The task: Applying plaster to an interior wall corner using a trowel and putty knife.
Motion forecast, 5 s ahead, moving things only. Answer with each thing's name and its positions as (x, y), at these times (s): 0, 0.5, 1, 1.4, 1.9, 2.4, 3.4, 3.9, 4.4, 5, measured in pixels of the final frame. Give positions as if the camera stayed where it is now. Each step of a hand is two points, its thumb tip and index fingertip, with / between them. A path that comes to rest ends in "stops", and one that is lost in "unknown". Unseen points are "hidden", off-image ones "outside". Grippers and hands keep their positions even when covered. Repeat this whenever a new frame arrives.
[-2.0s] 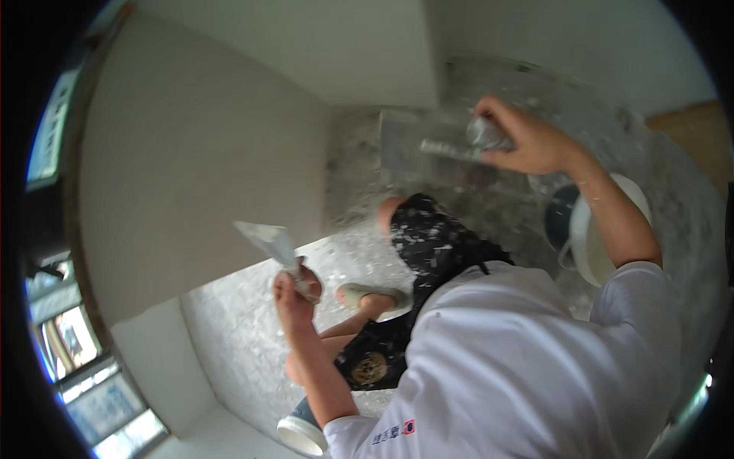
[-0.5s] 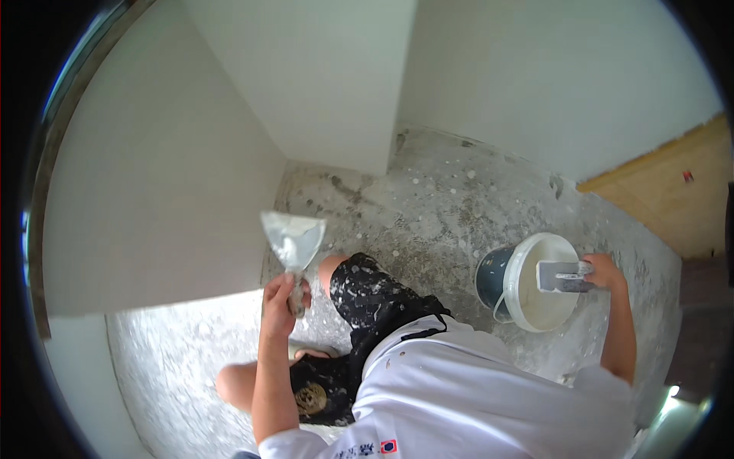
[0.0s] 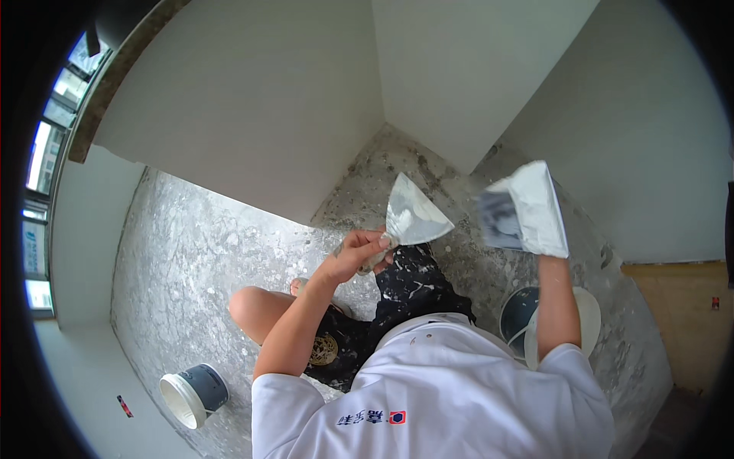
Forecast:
rectangular steel trowel: (525, 212) (418, 195) (345, 226) (364, 214) (337, 200) (332, 197) (265, 84) (352, 189) (322, 259) (336, 218)
wide putty knife: (411, 218) (370, 207) (333, 222) (235, 236) (196, 282) (200, 291) (214, 244) (317, 236) (313, 248) (223, 264)
left hand: (385, 239)/(392, 250) (357, 239)/(366, 251) (297, 230)/(297, 214) (230, 260)/(224, 251) (213, 295)/(206, 297) (214, 302)/(209, 308) (221, 275)/(224, 271) (304, 269)/(316, 279) (284, 259)/(284, 250) (233, 284)/(223, 281)
right hand: (524, 207)/(526, 191) (428, 200)/(432, 196) (355, 233)/(342, 235) (356, 210)/(346, 210) (339, 196)/(334, 196) (335, 194)/(334, 198) (279, 64)/(273, 67) (342, 205)/(339, 193) (316, 255)/(307, 253) (333, 220)/(327, 219)

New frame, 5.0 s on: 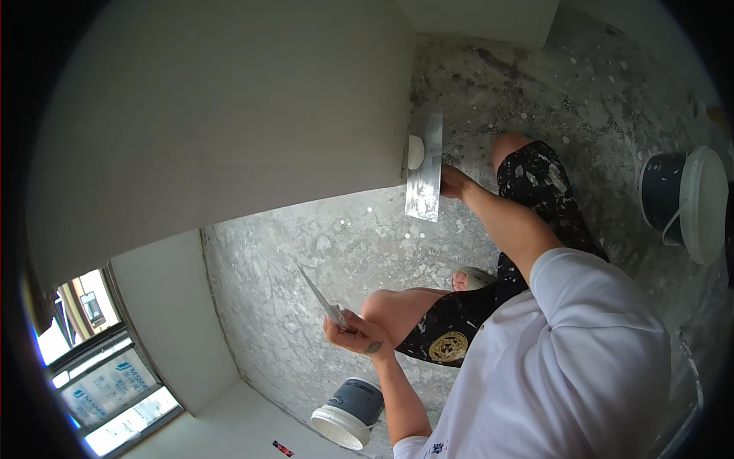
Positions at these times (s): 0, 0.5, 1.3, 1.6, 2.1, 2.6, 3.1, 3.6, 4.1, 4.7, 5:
rectangular steel trowel: (425, 165) (405, 178) (417, 194) (407, 184) (332, 191) (401, 208) (415, 230) (386, 171) (258, 225) (374, 163) (330, 171)
wide putty knife: (322, 298) (318, 300) (301, 306) (303, 310) (297, 303) (397, 230) (371, 236) (309, 296) (313, 304) (330, 318) (348, 326)
left hand: (347, 314)/(333, 317) (345, 313)/(336, 322) (336, 315)/(331, 321) (339, 319)/(332, 325) (330, 315)/(325, 316) (384, 270)/(401, 271) (345, 268)/(339, 255) (331, 310)/(325, 312) (339, 314)/(333, 319) (355, 328)/(348, 331) (371, 335)/(366, 339)
right hand: (424, 168)/(416, 171) (407, 173)/(406, 178) (417, 187)/(417, 192) (408, 177)/(409, 181) (348, 193)/(361, 187) (411, 199)/(414, 181) (400, 218)/(390, 225) (389, 163)/(385, 164) (284, 228)/(305, 213) (376, 170)/(377, 168) (338, 172)/(336, 170)

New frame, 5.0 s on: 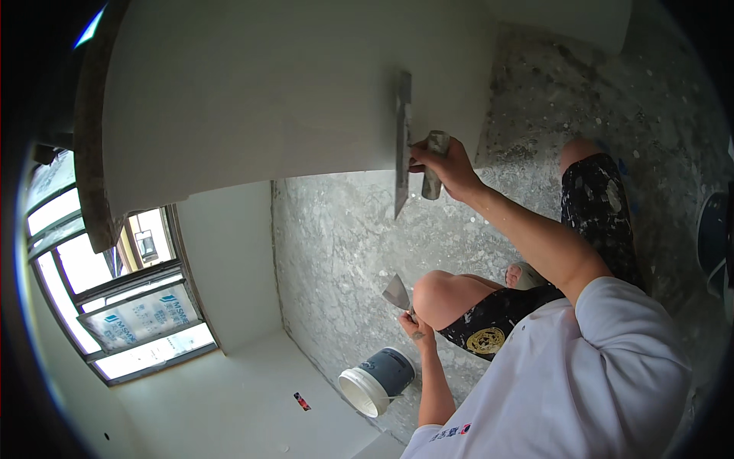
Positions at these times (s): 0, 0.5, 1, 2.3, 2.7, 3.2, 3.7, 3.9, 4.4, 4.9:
rectangular steel trowel: (406, 147) (237, 247) (284, 74) (499, 161) (504, 109) (529, 99) (572, 121) (567, 129) outside hidden
wide putty knife: (398, 295) (402, 290) (401, 291) (462, 212) (505, 222) (436, 178) (435, 152) (455, 141) (388, 227) (381, 265)
left hand: (417, 308)/(412, 310) (424, 306)/(419, 309) (425, 306)/(418, 308) (453, 254)/(472, 257) (485, 258)/(493, 267) (463, 227)/(479, 217) (449, 216)/(459, 223) (455, 213)/(462, 220) (410, 273)/(431, 261) (406, 303)/(425, 288)
right hand: (413, 149)/(412, 147) (282, 233)/(278, 208) (319, 66)/(326, 46) (497, 165)/(478, 140) (506, 146)/(492, 126) (557, 164)/(558, 106) (617, 170)/(605, 133) (602, 153)/(583, 138) outside unknown

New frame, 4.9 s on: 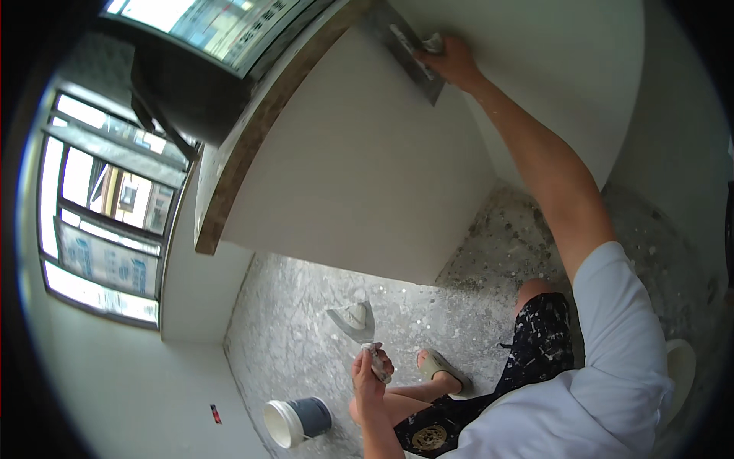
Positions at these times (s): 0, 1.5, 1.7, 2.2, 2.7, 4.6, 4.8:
rectangular steel trowel: (404, 49) (292, 229) (266, 212) (325, 238) (341, 224) (279, 207) (262, 208)
wide putty knife: (356, 324) (335, 316) (333, 315) (313, 323) (333, 317) (352, 335) (354, 338)
left hand: (363, 350)/(377, 346) (344, 346)/(361, 333) (344, 344)/(360, 331) (328, 349)/(341, 335) (342, 347)/(352, 343) (351, 367)/(371, 360) (352, 369)/(371, 365)
right hand: (407, 57)/(420, 51) (320, 208)/(311, 198) (284, 185)/(273, 185) (348, 219)/(337, 221) (370, 206)/(343, 214) (300, 183)/(278, 182) (281, 184)/(264, 183)

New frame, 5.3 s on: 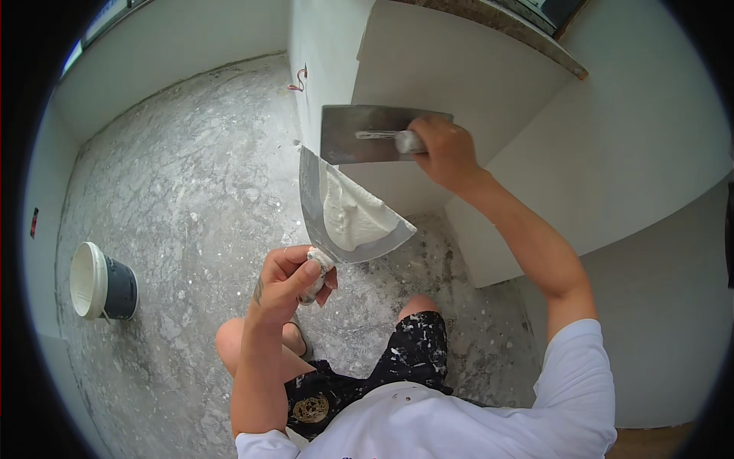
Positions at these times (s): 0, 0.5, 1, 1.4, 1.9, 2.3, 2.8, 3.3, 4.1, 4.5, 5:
rectangular steel trowel: (384, 134) (376, 175) (319, 114) (330, 149) (386, 190) (408, 210) (445, 63) (455, 87) (421, 103) (449, 187) (504, 138)
wide putty knife: (344, 218) (303, 209) (247, 226) (252, 216) (288, 215) (360, 224) (332, 207) (340, 209) (305, 205) (351, 226) (324, 224)
left hand: (318, 264)/(336, 270) (291, 253)/(320, 257) (254, 260)/(296, 258) (261, 256)/(302, 256) (274, 253)/(302, 251) (334, 260)/(352, 267) (306, 250)/(332, 252) (315, 252)/(334, 258) (290, 246)/(317, 245) (333, 254)/(342, 267) (312, 239)/(334, 243)
right hand: (415, 147)/(419, 133) (401, 216)/(400, 214) (269, 100)/(278, 109) (293, 136)/(306, 127) (398, 210)/(410, 206) (433, 228)/(429, 215) (432, 100)/(463, 85) (490, 113)/(495, 110) (416, 143)/(432, 124) (467, 201)/(470, 198) (508, 150)/(506, 154)

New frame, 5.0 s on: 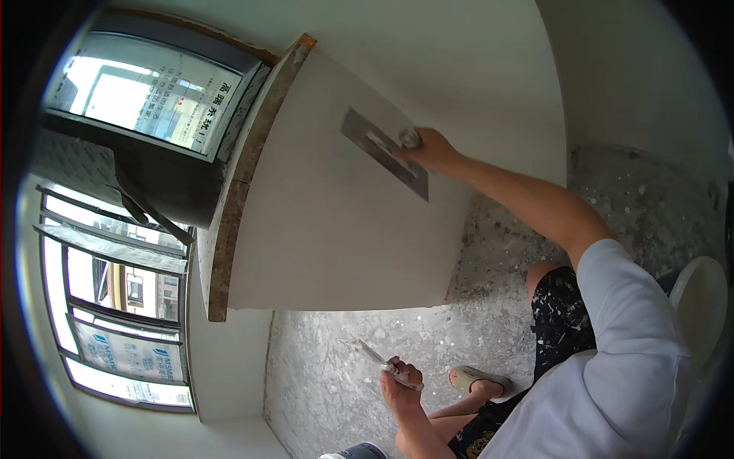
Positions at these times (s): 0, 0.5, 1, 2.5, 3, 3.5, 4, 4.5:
rectangular steel trowel: (385, 153) (337, 102) (280, 299) (366, 108) (340, 246) (362, 309) (436, 176) (403, 167)
wide putty knife: (378, 359) (367, 368) (363, 379) (386, 359) (359, 391) (361, 388) (387, 343) (406, 351)
left hand: (381, 372)/(396, 359) (377, 386)/(390, 371) (370, 392)/(383, 379) (396, 375)/(412, 362) (372, 401)/(386, 386) (367, 401)/(379, 390) (399, 365)/(418, 356) (421, 369)/(435, 362)
right hand: (397, 156)/(406, 149) (344, 108)/(353, 100) (303, 305)/(307, 291) (374, 116)/(386, 111) (353, 254)/(365, 245) (373, 316)/(376, 311) (443, 187)/(450, 184) (411, 175)/(419, 168)

